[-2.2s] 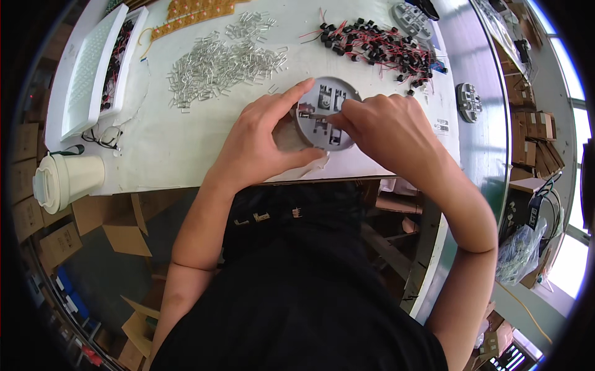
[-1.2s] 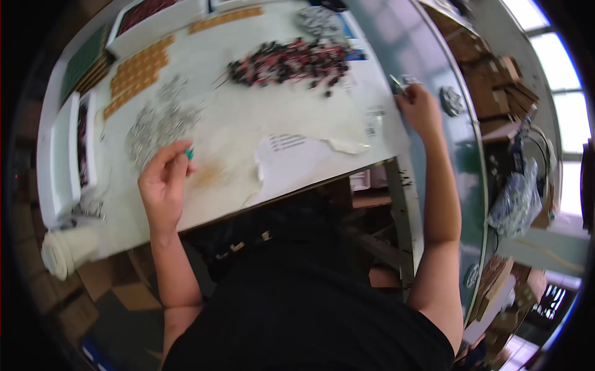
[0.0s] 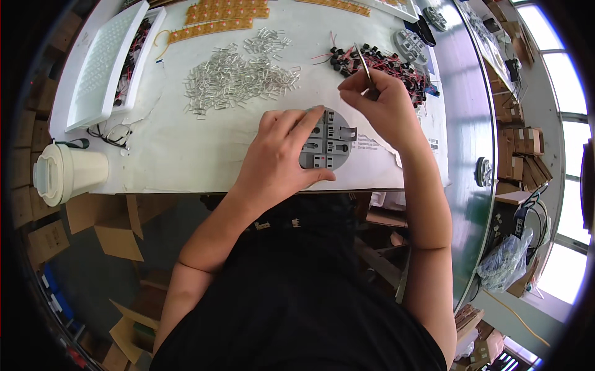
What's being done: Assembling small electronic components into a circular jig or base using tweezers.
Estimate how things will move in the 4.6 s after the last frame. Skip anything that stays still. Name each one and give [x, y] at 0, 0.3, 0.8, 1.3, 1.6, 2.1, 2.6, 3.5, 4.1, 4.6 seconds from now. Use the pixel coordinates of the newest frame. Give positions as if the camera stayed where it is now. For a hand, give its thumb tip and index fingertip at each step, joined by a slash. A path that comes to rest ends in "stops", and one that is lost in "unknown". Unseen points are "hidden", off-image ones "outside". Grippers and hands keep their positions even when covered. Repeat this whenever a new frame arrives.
round gray plastic base: [322, 140] [325, 138] [325, 139] [325, 139] [321, 138] [322, 137] [319, 140] [326, 141] [337, 156] [337, 156]
slim metal hand tool: [366, 71] [348, 86] [344, 96] [345, 94] [333, 93] [339, 85] [339, 89] [422, 98] [401, 134] [400, 135]
small black wired buzzer: hidden hidden hidden hidden hidden hidden hidden [404, 107] [370, 138] [370, 139]
left hand: [323, 176]/[322, 112] [328, 172]/[324, 109] [328, 173]/[324, 110] [326, 173]/[323, 108] [325, 174]/[323, 108] [323, 156]/[318, 107] [310, 118]/[312, 100] [331, 135]/[339, 110] [361, 150]/[360, 136] [338, 138]/[331, 137]
right hand: [343, 92]/[346, 90] [339, 107]/[348, 111] [336, 113]/[350, 118] [337, 110]/[345, 120] [334, 112]/[340, 118] [338, 102]/[337, 115] [328, 107]/[337, 117] [399, 108]/[404, 105] [372, 137]/[368, 128] [366, 144]/[369, 131]

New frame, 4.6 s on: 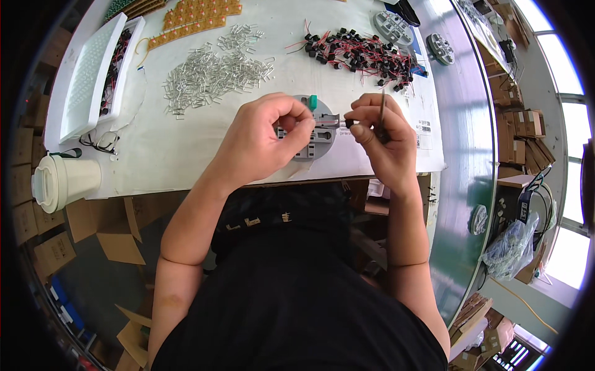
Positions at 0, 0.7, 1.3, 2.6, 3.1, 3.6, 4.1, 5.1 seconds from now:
slim metal hand tool: [381, 116] [376, 111] [371, 107] [300, 132] [299, 133] [296, 128] [295, 130] [286, 126]
small black wired buzzer: [349, 122] [328, 131] hidden hidden hidden hidden hidden hidden
left hand: [313, 125]/[306, 124] [316, 150]/[310, 105] [321, 154]/[317, 91] unknown
right hand: [345, 129]/[347, 115] [334, 152]/[333, 140] [348, 96]/[330, 118] [317, 135]/[336, 140] [316, 135]/[336, 136] [314, 130]/[333, 131] [312, 132]/[331, 133] [310, 124]/[329, 127]

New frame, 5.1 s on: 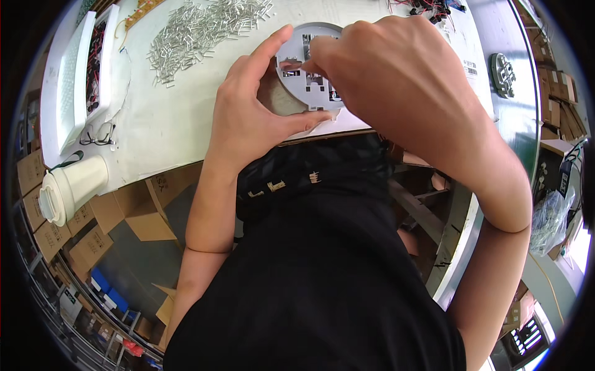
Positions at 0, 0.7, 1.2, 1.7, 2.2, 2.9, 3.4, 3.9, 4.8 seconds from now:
round gray plastic base: [318, 67] [312, 68] [293, 92] [317, 67] [324, 65] [324, 65] [325, 66] [323, 66] [539, 103]
slim metal hand tool: [297, 67] [286, 62] [301, 67] [313, 71] [308, 66] [321, 67] [312, 70] [316, 69] hidden
left hand: [323, 117]/[291, 29] [324, 117]/[293, 30] [301, 97]/[284, 64] [328, 112]/[292, 23] [329, 115]/[292, 24] [326, 111]/[291, 22] [327, 112]/[291, 26] [325, 119]/[299, 27] [256, 71]/[257, 61]
right hand: [329, 62]/[356, 63] [364, 81]/[381, 79] [354, 101]/[361, 93] [359, 68]/[364, 73] [341, 65]/[363, 60] [359, 72]/[376, 69] [336, 74]/[355, 68] [343, 76]/[363, 74] [531, 99]/[533, 108]

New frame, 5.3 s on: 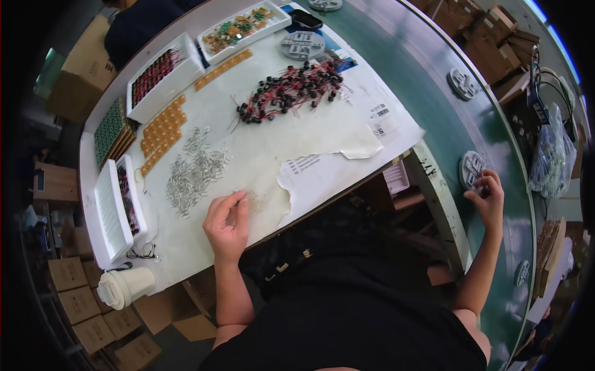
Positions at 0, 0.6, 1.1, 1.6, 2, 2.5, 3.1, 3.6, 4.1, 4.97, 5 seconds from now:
round gray plastic base: [472, 171] [274, 186] [271, 181] [253, 183] [253, 183] [253, 183] [253, 183] [253, 183] [261, 183] [259, 191] [258, 191]
slim metal hand tool: hidden [305, 173] [295, 95] [324, 142] [305, 167] [338, 137] [313, 155] [318, 172] [288, 173] [315, 157] [312, 156]
small black wired buzzer: hidden hidden [290, 109] [299, 161] [275, 174] [311, 150] [287, 187] [290, 175] [297, 178] hidden hidden
left hand: [242, 201]/[240, 194] [278, 215]/[248, 176] [301, 203]/[264, 162] [264, 179]/[250, 164] [267, 182]/[262, 175] [241, 186]/[241, 187] [277, 192]/[288, 198] [272, 183]/[268, 185] [286, 195]/[265, 162] [298, 204]/[266, 165] [298, 204]/[267, 165]
right hand: [470, 191]/[480, 188] [307, 174]/[298, 161] [294, 114]/[290, 104] [304, 164]/[296, 153] [283, 178]/[276, 165] [309, 167]/[307, 153] [294, 192]/[290, 181] [296, 177]/[294, 166] [304, 178]/[303, 173] [285, 155]/[292, 174] [279, 153]/[287, 171]

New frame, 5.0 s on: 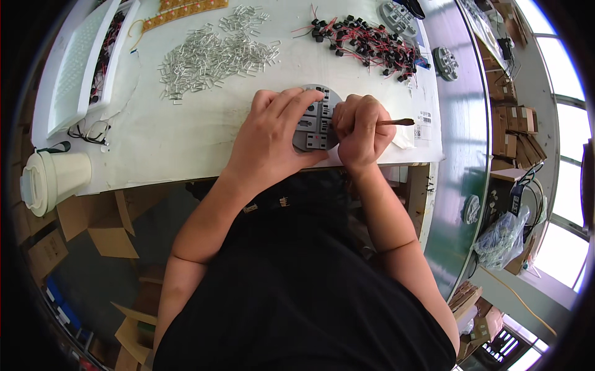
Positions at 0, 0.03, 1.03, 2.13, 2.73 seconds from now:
slim metal hand tool: [389, 122] [387, 120] [342, 56] [330, 52] [324, 65]
left hand: [317, 151]/[318, 94] [317, 151]/[318, 95] [311, 151]/[307, 91] [309, 149]/[305, 92] [304, 151]/[303, 89]
right hand: [365, 101]/[346, 121] [360, 95]/[343, 114] [330, 84]/[335, 76] [325, 87]/[332, 69] [319, 91]/[326, 92]

